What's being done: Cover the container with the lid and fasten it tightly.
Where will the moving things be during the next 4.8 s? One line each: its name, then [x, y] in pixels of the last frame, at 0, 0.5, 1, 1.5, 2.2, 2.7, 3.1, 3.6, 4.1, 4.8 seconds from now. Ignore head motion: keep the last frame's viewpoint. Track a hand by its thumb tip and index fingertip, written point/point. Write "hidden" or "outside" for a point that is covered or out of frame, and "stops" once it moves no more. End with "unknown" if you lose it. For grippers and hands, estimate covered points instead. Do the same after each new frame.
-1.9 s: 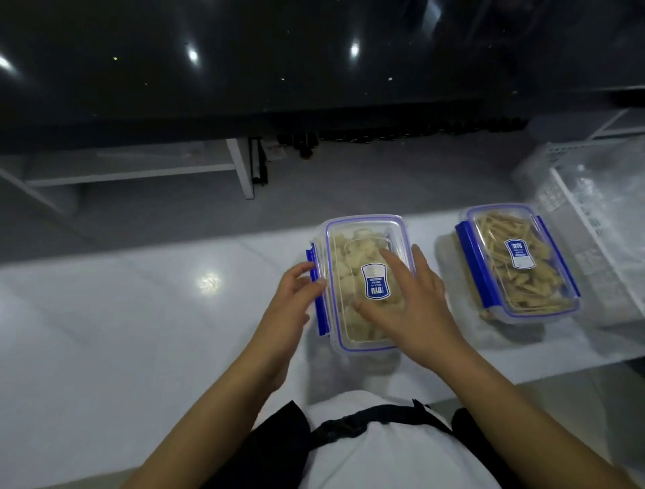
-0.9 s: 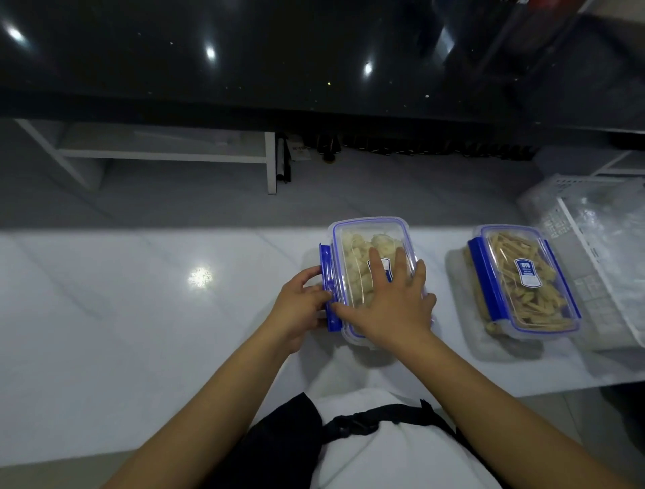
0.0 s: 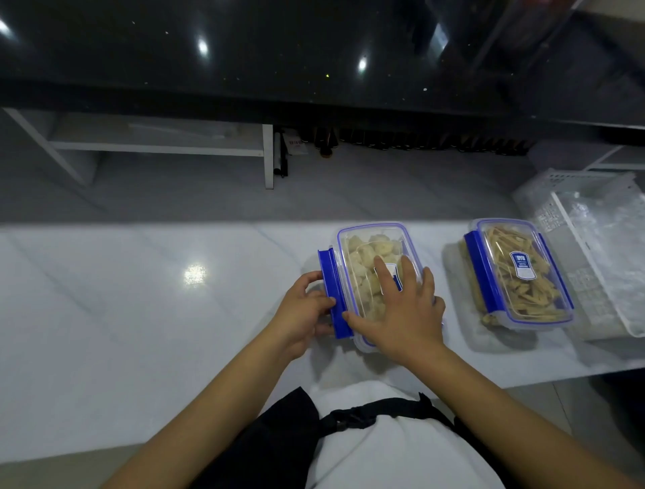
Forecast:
clear container of pale food balls with blue latches: [381, 288] [383, 287] [383, 287] [384, 288] [387, 287] [387, 292] [400, 303] [399, 302] [397, 300] [381, 263]
clear lid with blue rim and label: [387, 283] [387, 282] [386, 282] [387, 283] [388, 281] [393, 287] [415, 296] [409, 297] [410, 294] [469, 339]
left hand: [335, 297]/[331, 275] [341, 292]/[328, 267] [362, 290]/[338, 260] [364, 295]/[340, 260] [356, 291]/[349, 264] [339, 302]/[326, 263] [350, 309]/[348, 288] [351, 308]/[351, 287] [348, 304]/[344, 285] [350, 282]/[341, 266]
right hand: [346, 311]/[381, 257] [376, 302]/[376, 252] [380, 315]/[376, 256] [398, 321]/[381, 258] [406, 295]/[410, 253] [348, 307]/[386, 248] [380, 322]/[400, 255] [373, 323]/[393, 259] [375, 318]/[390, 256] [445, 378]/[447, 307]

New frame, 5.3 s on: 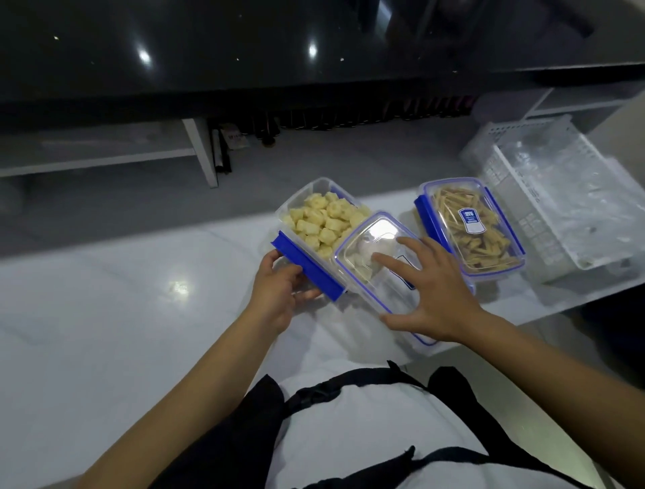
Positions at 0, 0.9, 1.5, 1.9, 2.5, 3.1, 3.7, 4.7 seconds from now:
clear container of pale food balls with blue latches: [331, 237] [331, 235] [332, 236] [331, 237] [330, 236] [328, 239] [325, 242] [316, 245]
clear lid with blue rim and label: [403, 277] [391, 289] [402, 286] [377, 262] [391, 267] [367, 238] [331, 233] [318, 237]
left hand: [305, 263]/[295, 250] [305, 262]/[294, 249] [306, 262]/[294, 249] [308, 259]/[294, 248] [307, 257]/[293, 246] [303, 259]/[291, 249] [287, 261]/[278, 249] [278, 241]/[260, 222]
right hand: [380, 318]/[377, 254] [369, 326]/[367, 262] [378, 325]/[375, 265] [355, 299]/[350, 243] [369, 305]/[367, 245] [339, 266]/[347, 208] [303, 264]/[311, 211] [332, 249]/[335, 219]

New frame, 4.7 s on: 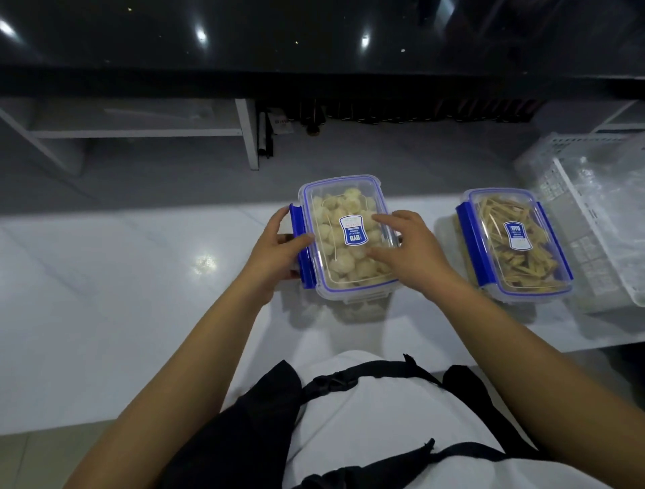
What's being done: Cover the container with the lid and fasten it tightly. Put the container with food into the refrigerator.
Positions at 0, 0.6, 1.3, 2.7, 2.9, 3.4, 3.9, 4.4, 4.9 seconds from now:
clear container of pale food balls with blue latches: [349, 240] [352, 243] [354, 243] [353, 240] [354, 241] [354, 243] [372, 265] [390, 300] [448, 317]
clear lid with blue rim and label: [352, 232] [354, 235] [355, 235] [354, 233] [355, 235] [357, 236] [374, 258] [391, 294] [449, 313]
left hand: [312, 231]/[296, 210] [318, 241]/[310, 229] [327, 244]/[316, 234] [391, 255]/[370, 204] [391, 256]/[372, 205] [331, 233]/[300, 202] [342, 276]/[329, 245] [357, 318]/[349, 297] [404, 314]/[400, 285]
right hand: [365, 246]/[371, 216] [373, 249]/[378, 223] [349, 277]/[331, 202] [383, 229]/[390, 223] [385, 231]/[391, 225] [365, 272]/[384, 209] [392, 278]/[406, 240] [440, 299]/[433, 283] [525, 335]/[491, 335]

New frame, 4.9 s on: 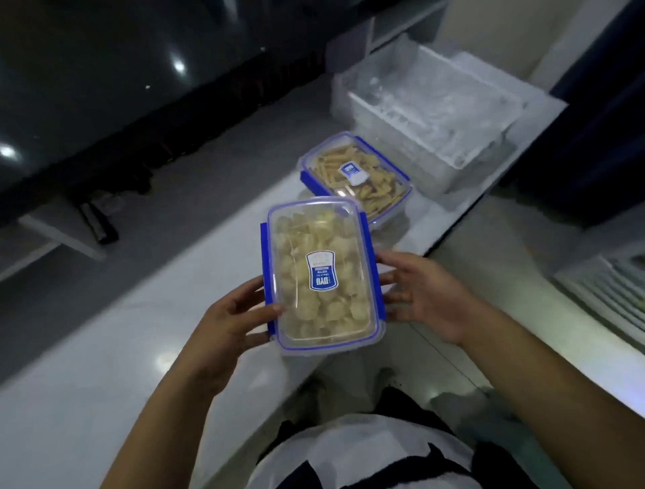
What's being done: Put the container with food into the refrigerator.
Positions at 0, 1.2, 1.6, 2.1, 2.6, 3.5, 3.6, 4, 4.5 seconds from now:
clear container of pale food balls with blue latches: [322, 276] outside outside outside outside outside outside outside outside
clear lid with blue rim and label: [321, 272] outside outside outside outside outside outside outside outside
left hand: [281, 300]/[277, 275] outside outside outside outside outside outside outside outside
right hand: [380, 252]/[366, 266] outside outside outside outside outside outside outside outside

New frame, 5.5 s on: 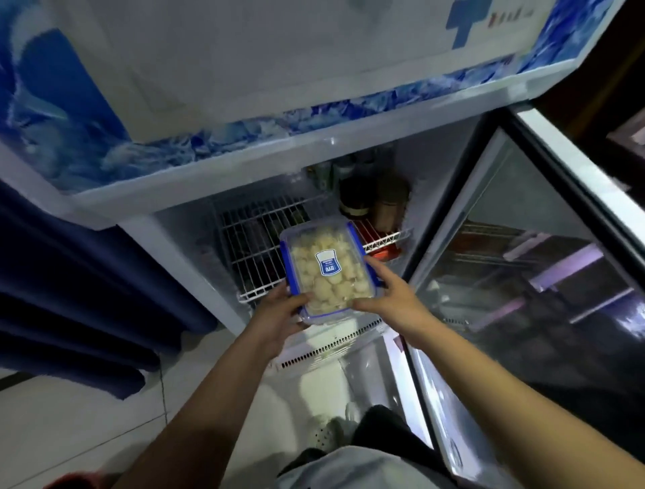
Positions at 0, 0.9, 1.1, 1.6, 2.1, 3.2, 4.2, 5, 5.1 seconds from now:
clear container of pale food balls with blue latches: [328, 270] [318, 220] [321, 220] stops
clear lid with blue rim and label: [329, 264] [319, 216] stops
left hand: [314, 297]/[308, 281] [318, 247]/[300, 228] [318, 247]/[302, 230] [329, 288]/[303, 256] outside unknown
right hand: [352, 311]/[358, 261] [343, 241]/[336, 224] [349, 240]/[342, 227] [334, 280]/[331, 246] outside unknown

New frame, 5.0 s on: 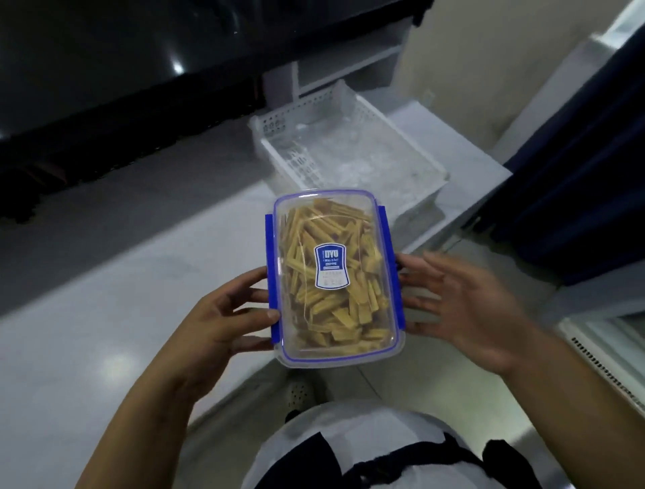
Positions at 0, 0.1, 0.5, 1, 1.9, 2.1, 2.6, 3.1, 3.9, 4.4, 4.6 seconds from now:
lidded clear container of yellow food sticks: [334, 275] [390, 272] outside outside outside outside outside outside outside outside outside
left hand: [275, 311]/[278, 270] [318, 305]/[322, 261] [594, 353]/[582, 304] outside outside outside outside outside outside outside outside
right hand: [422, 263]/[390, 264] [484, 269]/[439, 266] outside outside outside outside outside outside outside outside outside

